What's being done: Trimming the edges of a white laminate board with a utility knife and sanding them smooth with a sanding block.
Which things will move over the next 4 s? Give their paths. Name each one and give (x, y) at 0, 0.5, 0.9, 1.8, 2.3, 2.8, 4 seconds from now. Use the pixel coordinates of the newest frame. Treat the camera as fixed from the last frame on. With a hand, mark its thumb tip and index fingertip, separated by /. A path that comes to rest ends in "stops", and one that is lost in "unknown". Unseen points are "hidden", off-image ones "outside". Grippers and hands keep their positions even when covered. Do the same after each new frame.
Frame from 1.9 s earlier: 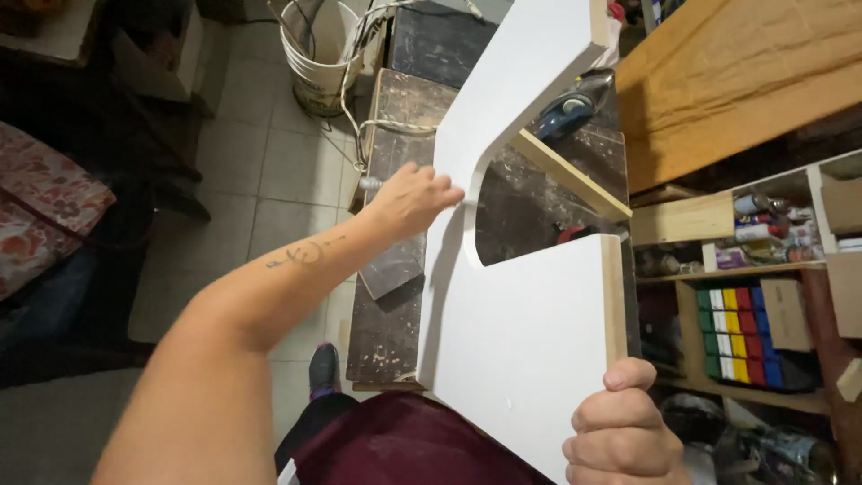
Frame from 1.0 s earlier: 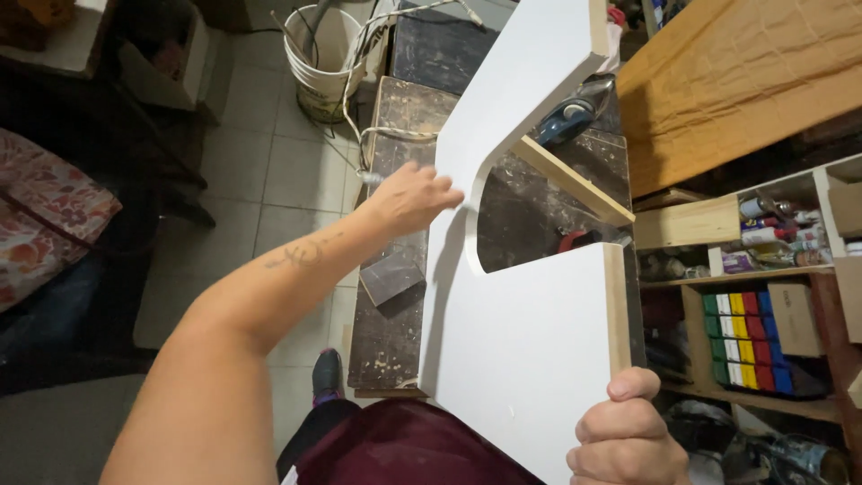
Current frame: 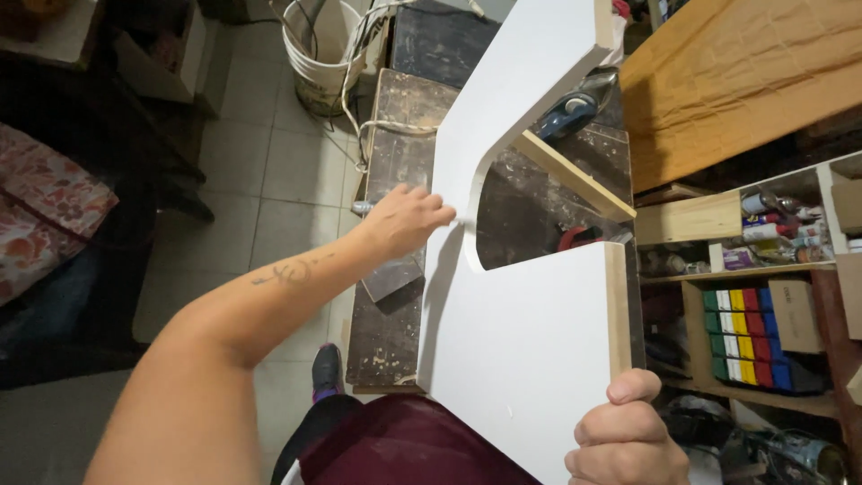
utility knife: (411, 214) (417, 225) (425, 216) (426, 256) (418, 276) (426, 289) (413, 252)
left hand: (430, 216)/(444, 221) (433, 226)/(451, 229) (442, 211)/(446, 216) (449, 246)/(439, 251) (452, 268)/(441, 274) (458, 283)/(445, 288) (434, 252)/(455, 230)
right hand: (588, 440)/(566, 477) (589, 444)/(571, 477) (606, 446)/(570, 480) (615, 446)/(587, 476) (611, 442)/(582, 481) (614, 444)/(581, 467) (597, 442)/(579, 481)

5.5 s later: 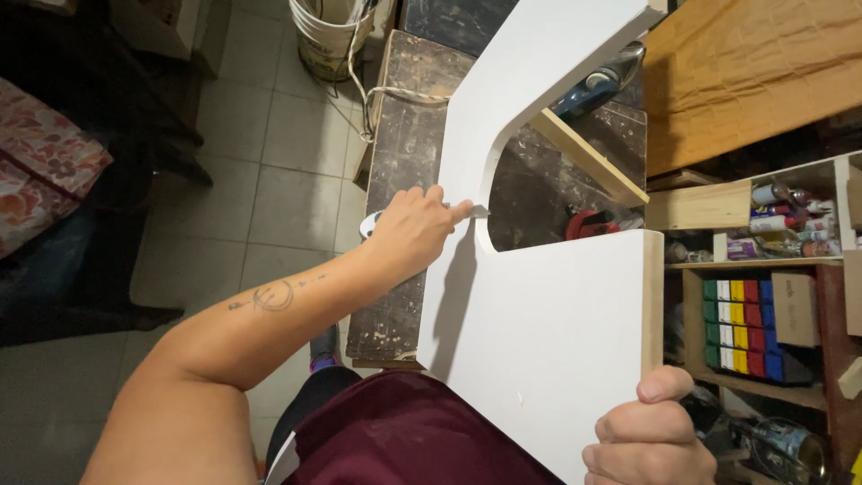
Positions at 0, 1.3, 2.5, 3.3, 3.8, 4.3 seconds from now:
utility knife: (423, 220) (436, 243) (438, 240) (438, 232) (438, 228) (431, 244)
left hand: (438, 220)/(464, 208) (444, 248)/(464, 224) (452, 239)/(468, 225) (451, 232)/(467, 213) (451, 225)/(470, 202) (438, 246)/(469, 212)
right hand: (617, 434)/(589, 476) (595, 441)/(578, 472) (599, 431)/(566, 474) (612, 445)/(569, 473) (609, 439)/(574, 479) (598, 434)/(573, 475)

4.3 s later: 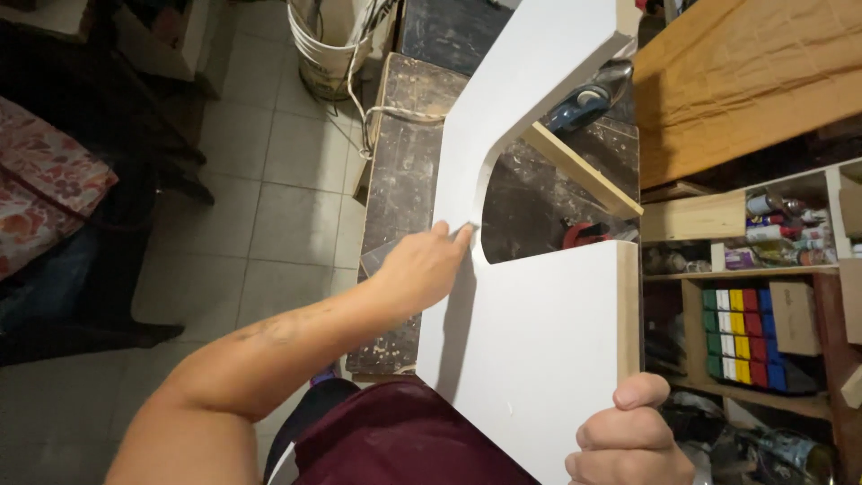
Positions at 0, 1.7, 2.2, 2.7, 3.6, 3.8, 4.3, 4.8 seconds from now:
white laminate board with curved cutout: (502, 280) hidden (489, 278) (486, 292) (523, 322) (514, 314) (536, 321) (525, 316)
utility knife: (430, 257) (440, 257) (440, 283) (437, 288) (477, 311) (465, 296) (499, 309) (473, 292)
left hand: (437, 259)/(466, 226) (455, 249)/(464, 244) (463, 270)/(460, 270) (462, 266)/(461, 274) (526, 273)/(514, 288) (505, 264)/(496, 273) (549, 272)/(527, 277) (512, 260)/(501, 271)

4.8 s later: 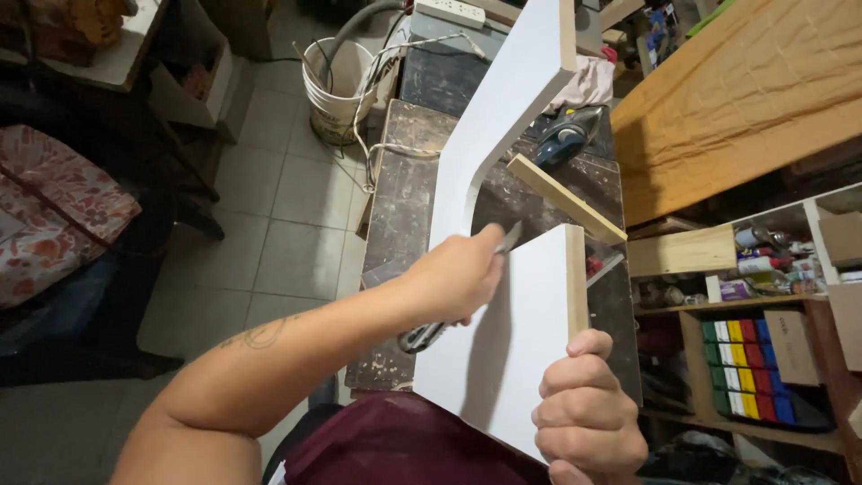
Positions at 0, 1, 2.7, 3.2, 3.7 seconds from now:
white laminate board with curved cutout: (504, 290) (483, 284) hidden (479, 267) (475, 271)
utility knife: (463, 286) (385, 247) (424, 220) (428, 198) (417, 226)
left hand: (496, 256)/(487, 267) (413, 211)/(402, 217) (431, 218)/(453, 220) (436, 202)/(460, 196) (430, 228)/(453, 225)

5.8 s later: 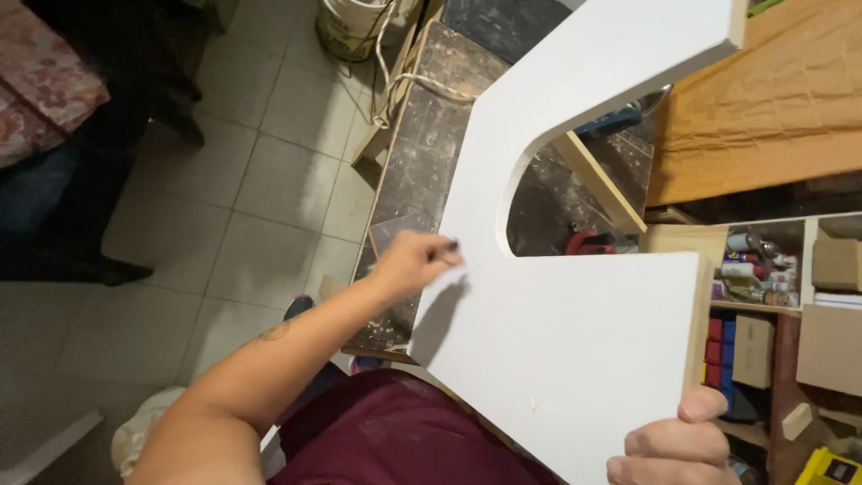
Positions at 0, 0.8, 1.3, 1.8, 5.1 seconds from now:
white laminate board with curved cutout: (525, 272) (574, 294) (585, 294) (606, 284) hidden
utility knife: (424, 260) (497, 164) (510, 147) (481, 266) (402, 263)
left hand: (458, 263)/(452, 251) (544, 169)/(522, 161) (558, 140)/(532, 152) (548, 305)/(542, 246) (446, 248)/(429, 228)
right hand: (665, 471)/outside (714, 473)/outside (718, 483)/outside (674, 465)/outside unknown

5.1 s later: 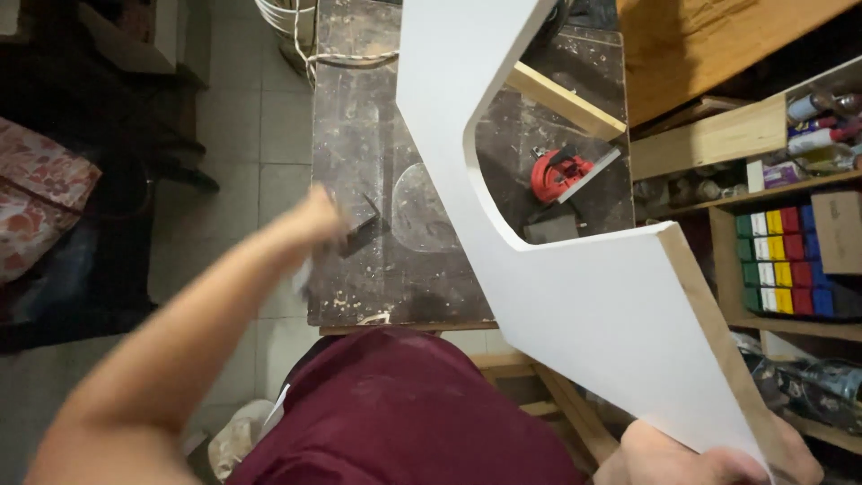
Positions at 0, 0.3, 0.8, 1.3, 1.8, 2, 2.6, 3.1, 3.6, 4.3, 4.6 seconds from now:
white laminate board with curved cutout: hidden (538, 264) (545, 260) (528, 265) (555, 269) (560, 268) (559, 265) (556, 265) (553, 270) (543, 278) (542, 278)
utility knife: (317, 249) (386, 316) (399, 249) (406, 222) (431, 186) (438, 221) (448, 248) (451, 242) (452, 229) (454, 238) (477, 274)
left hand: (354, 222)/(339, 209) (408, 303)/(406, 306) (404, 247)/(416, 244) (420, 216)/(428, 218) (442, 178)/(449, 185) (452, 213)/(457, 216) (460, 245)/(468, 244) (467, 239)/(469, 241) (469, 215)/(459, 227) (468, 227)/(467, 232) (498, 259)/(489, 263)

